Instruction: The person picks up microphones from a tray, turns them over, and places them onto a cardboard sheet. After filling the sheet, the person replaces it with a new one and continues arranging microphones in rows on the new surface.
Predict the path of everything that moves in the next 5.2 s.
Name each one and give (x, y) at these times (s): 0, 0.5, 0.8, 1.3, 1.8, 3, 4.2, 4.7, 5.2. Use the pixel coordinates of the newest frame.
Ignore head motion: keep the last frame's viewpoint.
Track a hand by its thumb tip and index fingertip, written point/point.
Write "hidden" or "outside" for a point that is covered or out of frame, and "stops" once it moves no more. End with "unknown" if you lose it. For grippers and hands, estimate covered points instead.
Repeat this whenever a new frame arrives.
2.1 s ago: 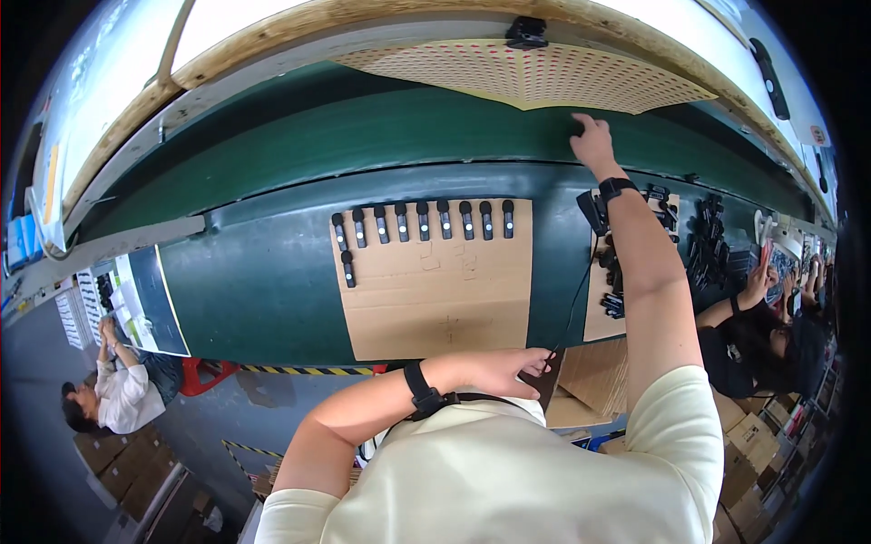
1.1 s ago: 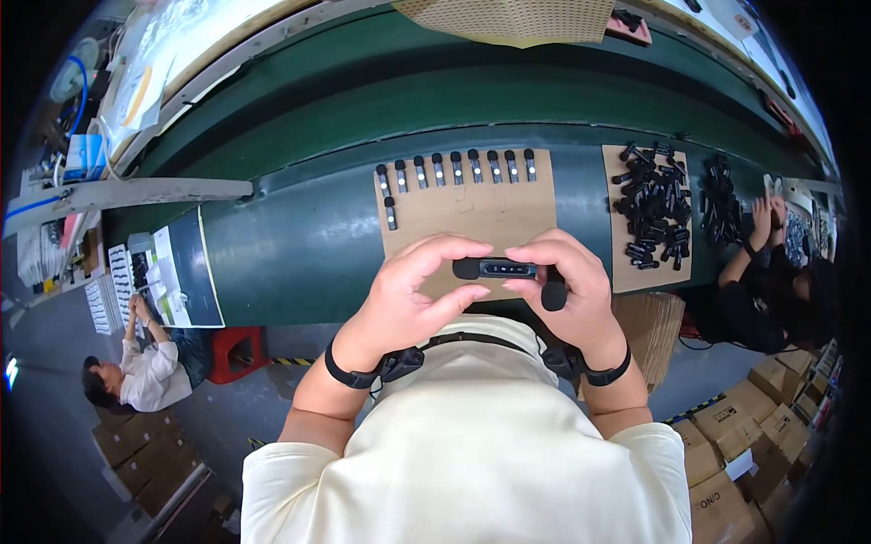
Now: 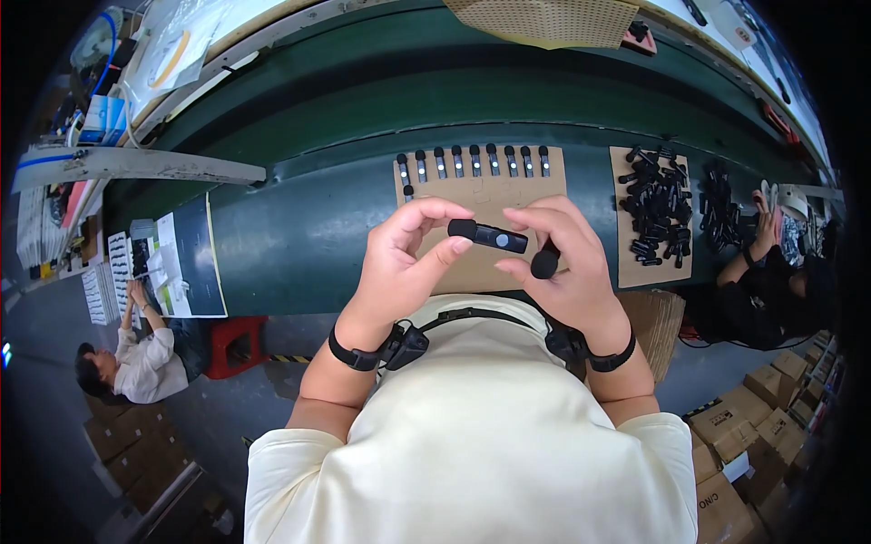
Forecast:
small black microphone: (489, 237) (444, 209) (433, 199) (431, 196) (424, 198) stops
small black microphone: (547, 258) (459, 215) (439, 204) (436, 203) (441, 210) (457, 260) (458, 205) (447, 192) (444, 195)
left hand: (469, 248)/(465, 213) (405, 205)/(405, 201) (406, 210)/(404, 208) (411, 212)/(410, 208) (414, 211)/(412, 204) (453, 271)/(454, 248) (405, 221)/(402, 207) (414, 221)/(408, 207) (402, 213)/(396, 204)
right hand: (503, 258)/(510, 227) (452, 226)/(463, 217) (433, 215)/(447, 209) (431, 213)/(446, 205) (449, 219)/(451, 205) (480, 268)/(477, 242) (463, 217)/(474, 212) (450, 204)/(462, 202) (509, 199)/(512, 194)

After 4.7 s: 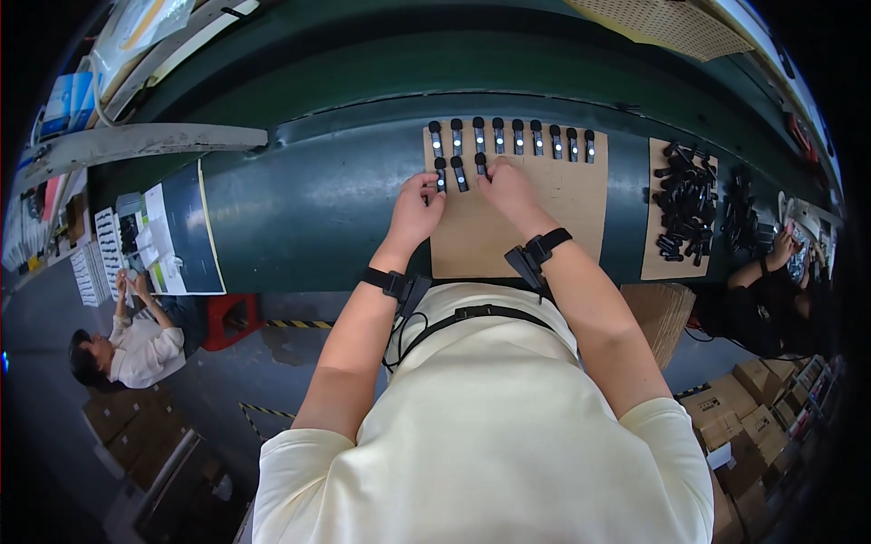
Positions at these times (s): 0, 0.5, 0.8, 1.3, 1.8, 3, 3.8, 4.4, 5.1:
small black microphone: hidden hidden hidden (692, 111) (678, 106) (655, 253) (481, 360) (474, 322) (489, 238)
small black microphone: hidden (616, 102) (616, 102) (593, 95) hidden (690, 271) (523, 408) (513, 388) (514, 263)
left hand: (440, 195)/(433, 178) (427, 186)/(420, 174) (422, 189)/(415, 180) (446, 205)/(441, 198) (472, 199)/(470, 190) (611, 264)/(622, 233) (474, 328)/(484, 313) (475, 316)/(473, 284) (461, 252)/(461, 227)
right hand: (480, 178)/(493, 176) (549, 181)/(551, 176) (626, 146)/(625, 137) (600, 101)/(587, 91) (670, 110)/(670, 99) (632, 257)/(630, 237) (496, 327)/(511, 309) (498, 307)/(499, 295) (508, 253)/(512, 236)

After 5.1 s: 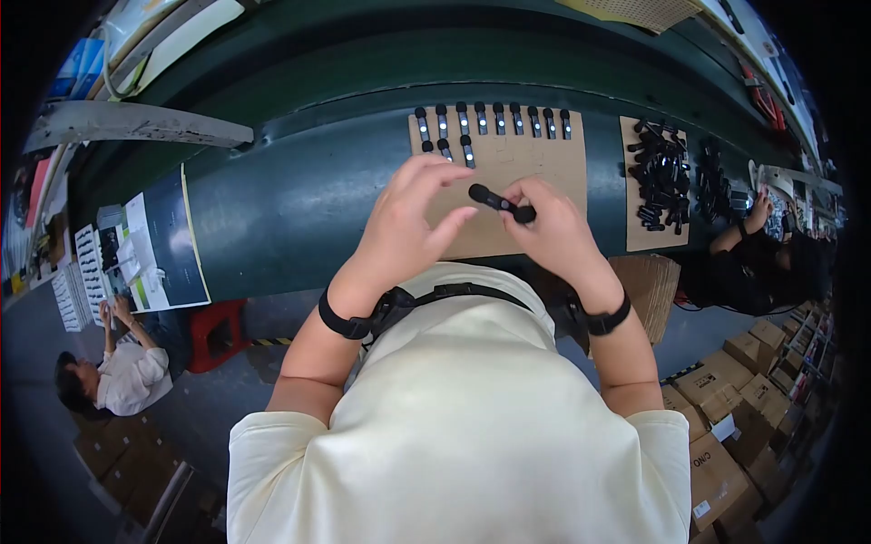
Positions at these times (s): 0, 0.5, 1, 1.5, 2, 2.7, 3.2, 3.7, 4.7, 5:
small black microphone: (491, 200) (490, 154) stops
small black microphone: (523, 214) (501, 162) (499, 160) (491, 205) (496, 244) (495, 254) (493, 254) (495, 256) (480, 247) (477, 247)
left hand: (469, 210)/(468, 183) (403, 188)/(402, 174) (401, 190)/(399, 178) (462, 218)/(466, 189) (473, 258)/(481, 225) (476, 261)/(478, 232) (470, 262)/(463, 236) (472, 267)/(469, 236) (441, 222)/(439, 220) (440, 223)/(438, 220)
right hand: (508, 218)/(511, 200) (491, 166)/(500, 163) (490, 165)/(503, 159) (492, 219)/(487, 188) (504, 254)/(509, 224) (502, 260)/(507, 236) (506, 262)/(516, 232) (506, 264)/(518, 237) (500, 255)/(501, 236) (494, 256)/(496, 235)

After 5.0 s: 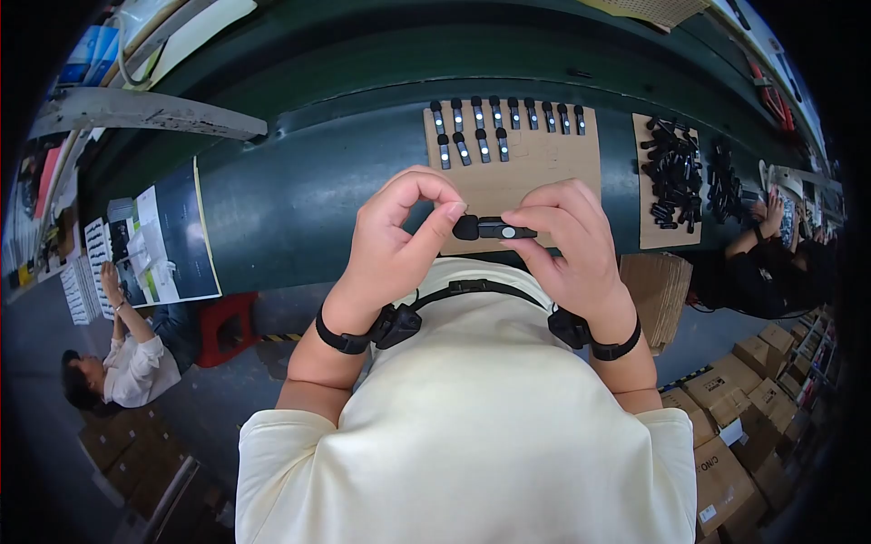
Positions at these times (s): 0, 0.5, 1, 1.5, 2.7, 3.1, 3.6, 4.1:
small black microphone: (495, 228) (488, 229) (490, 213) (520, 158) (521, 146) stops
small black microphone: (578, 73) (578, 73) (578, 73) (578, 73) (578, 73) (578, 73) (578, 73) (518, 32)
small black microphone: hidden hidden hidden hidden (609, 74) (603, 73) (561, 46) hidden
left hand: (457, 208)/(455, 206) (403, 203)/(422, 199) (461, 215)/(465, 191) (442, 186)/(440, 177) (437, 194)/(435, 192) (536, 199)/(529, 196) (637, 185)/(612, 150) (671, 196)/(662, 177)
right hand: (511, 243)/(514, 219) (505, 241)/(507, 219) (506, 230)/(510, 207) (521, 174)/(529, 170) (625, 135)/(625, 128) (603, 81)/(598, 68) (556, 60)/(548, 50) (473, 75)/(465, 63)

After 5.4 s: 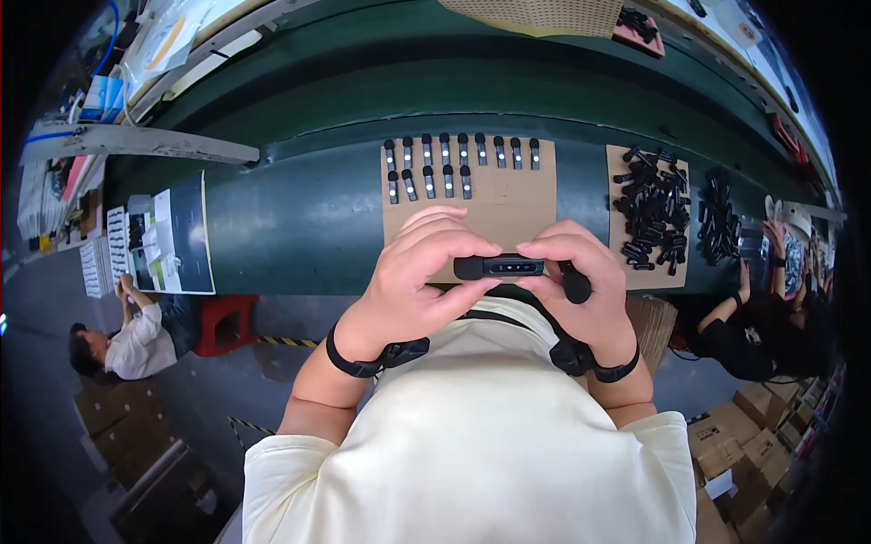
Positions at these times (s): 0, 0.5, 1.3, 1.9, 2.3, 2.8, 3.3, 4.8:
small black microphone: (498, 267) (431, 286) (478, 255) (482, 190) (486, 178) stops
small black microphone: (574, 283) (486, 296) (536, 287) (491, 199) (490, 185) (461, 217) (463, 270) (468, 303)
left hand: (490, 279)/(493, 251) (443, 284)/(445, 265) (461, 267)/(457, 236) (399, 233)/(396, 218) (374, 244)/(373, 233) (438, 236)/(435, 210) (461, 276)/(463, 246) (461, 275)/(457, 250)
right hand: (518, 282)/(522, 249) (473, 267)/(473, 249) (502, 267)/(502, 234) (485, 206)/(495, 200) (484, 190)/(500, 183) (473, 234)/(472, 206) (492, 278)/(492, 243) (505, 280)/(504, 258)

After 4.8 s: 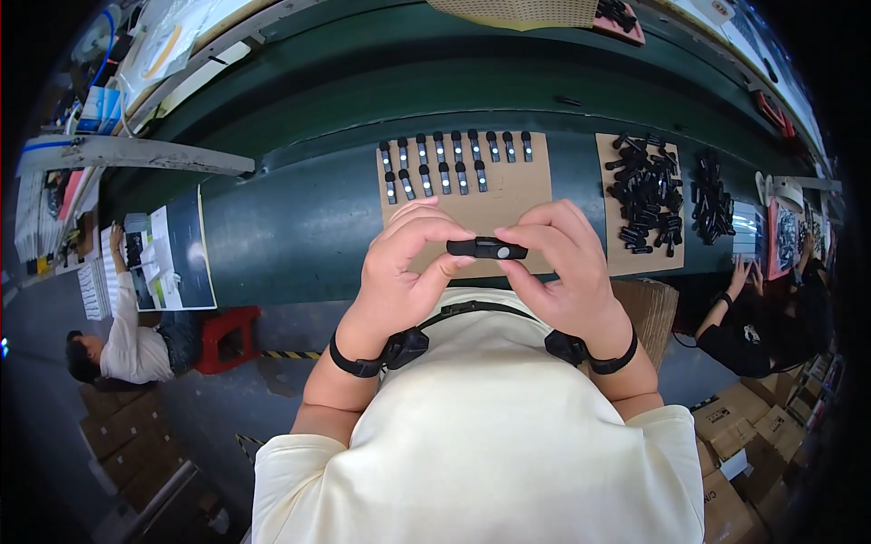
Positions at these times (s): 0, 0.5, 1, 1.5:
small black microphone: (487, 249) (502, 183) (499, 171) (503, 167)
left hand: (468, 257)/(462, 232) (430, 231)/(424, 211) (412, 235)/(407, 219) (447, 219)/(443, 204)
right hand: (512, 260)/(509, 235) (506, 204)/(514, 199) (498, 187)/(510, 187) (544, 156)/(550, 154)

